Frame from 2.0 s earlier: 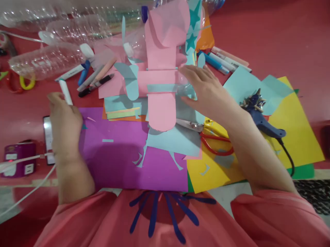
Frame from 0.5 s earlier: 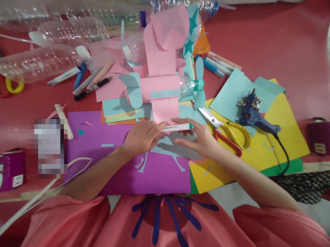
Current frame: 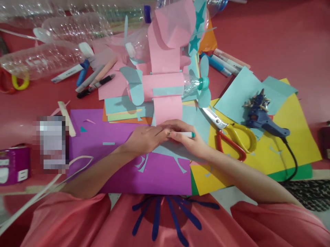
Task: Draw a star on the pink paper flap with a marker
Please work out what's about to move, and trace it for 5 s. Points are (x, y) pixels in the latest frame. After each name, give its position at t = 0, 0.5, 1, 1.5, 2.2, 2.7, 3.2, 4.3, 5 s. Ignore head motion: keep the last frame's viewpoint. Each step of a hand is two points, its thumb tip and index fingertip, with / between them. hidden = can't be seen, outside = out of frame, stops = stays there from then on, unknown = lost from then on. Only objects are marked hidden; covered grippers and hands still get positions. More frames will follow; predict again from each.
white marker with teal end: (180, 135) (184, 139) (200, 137) (218, 127) (235, 120) (202, 130) (186, 121) (180, 123) (178, 123)
bottle airplane with pink wings and blue propeller: (167, 85) (167, 85) (167, 85) (167, 85) (166, 91) (168, 97) stops
left hand: (167, 137)/(167, 135) (169, 142)/(168, 140) (129, 112)/(134, 115) (157, 127)/(166, 118) (160, 125)/(163, 124) (161, 131)/(165, 126) (164, 135)/(166, 135) (169, 144)/(173, 138) (169, 143)/(172, 137)
right hand: (167, 134)/(160, 128) (168, 140)/(157, 133) (194, 134)/(183, 138) (204, 137)/(197, 127) (221, 129)/(222, 117) (190, 125)/(177, 125) (180, 114)/(171, 122) (170, 122)/(165, 124) (166, 125)/(163, 124)

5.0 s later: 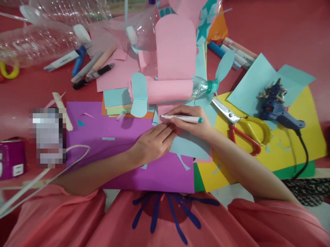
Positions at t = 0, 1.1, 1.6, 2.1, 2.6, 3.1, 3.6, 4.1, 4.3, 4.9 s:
white marker with teal end: (182, 119) (184, 118) (191, 116) (198, 114) (203, 111) (205, 111) (207, 122) (206, 122) stops
left hand: (172, 139)/(175, 133) (172, 140)/(175, 133) (171, 140)/(175, 132) (172, 140)/(176, 133) (171, 140)/(176, 132) (171, 140)/(175, 132) (171, 140)/(175, 133) (167, 132)/(172, 134) stops
right hand: (169, 120)/(165, 119) (173, 118)/(170, 121) (178, 116)/(176, 120) (185, 113)/(187, 117) (193, 110)/(191, 116) (194, 110)/(193, 116) (191, 115)/(189, 115) (188, 118)/(188, 119) stops

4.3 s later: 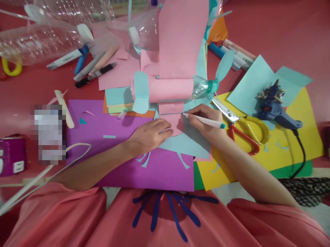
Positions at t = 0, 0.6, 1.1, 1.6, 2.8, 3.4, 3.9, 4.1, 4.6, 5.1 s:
white marker with teal end: (204, 121) (204, 121) (203, 124) (198, 129) (187, 140) (186, 139) (201, 119) (197, 116) (206, 112) (206, 110)
left hand: (168, 130)/(172, 131) (166, 132)/(170, 134) (160, 128)/(165, 111) (161, 128)/(166, 108) (169, 136)/(167, 107) (167, 137)/(167, 106) (166, 137)/(167, 106) (166, 137)/(168, 106) (165, 130)/(165, 109) (169, 130)/(169, 126)
right hand: (188, 117)/(188, 118) (187, 117)/(188, 118) (185, 119)/(186, 121) (181, 124)/(182, 126) (171, 137)/(168, 137) (169, 138)/(166, 138) (181, 118)/(181, 117) (180, 115)/(178, 114) (205, 103)/(186, 103) (204, 101)/(188, 103)

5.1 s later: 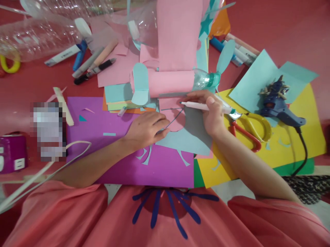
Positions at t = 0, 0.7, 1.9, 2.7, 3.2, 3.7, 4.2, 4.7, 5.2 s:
white marker with teal end: (207, 107) (197, 110) (194, 113) (193, 119) (192, 125) (191, 128) (202, 113) (196, 110) (195, 111)
bottle airplane with pink wings and blue propeller: (174, 82) (175, 86) (176, 89) stops
left hand: (170, 128)/(169, 123) (159, 123)/(167, 125) stops
right hand: (205, 97)/(188, 99) (185, 108)/(184, 107) (183, 112)/(180, 112) (182, 118)/(177, 121) (178, 125)/(177, 129) (177, 133)/(175, 133) (189, 111)/(181, 113) (181, 109)/(179, 107) (180, 109)/(178, 109)

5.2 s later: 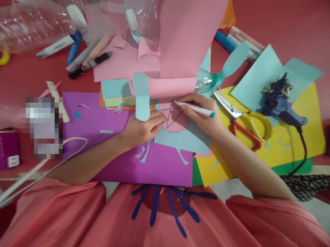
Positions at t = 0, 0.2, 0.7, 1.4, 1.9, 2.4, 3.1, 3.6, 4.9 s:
white marker with teal end: (195, 108) (195, 109) (199, 112) (206, 114) (207, 115) (216, 108) (184, 116) (187, 117) (207, 121)
right hand: (179, 107)/(177, 106) (180, 108)/(177, 108) (184, 111)/(182, 114) (190, 116)/(193, 122) (192, 119)/(193, 125) (198, 107)/(197, 116) (173, 118)/(171, 116) (174, 120)/(172, 119) (193, 125)/(199, 127)

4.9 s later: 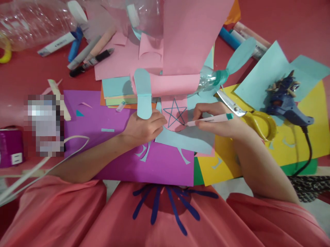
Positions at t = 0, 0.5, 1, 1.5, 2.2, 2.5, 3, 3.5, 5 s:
white marker with teal end: (209, 120) (212, 119) (201, 115) (201, 120) (196, 123) (196, 125) (194, 130) (197, 127) (197, 127)
right hand: (195, 124)/(201, 126) (197, 122)/(204, 124) (184, 112)/(181, 113) (182, 118)/(183, 117) (179, 121)/(181, 122) (178, 123)/(181, 125) (177, 130)/(180, 133) (178, 126)/(182, 129) (179, 126)/(181, 130)

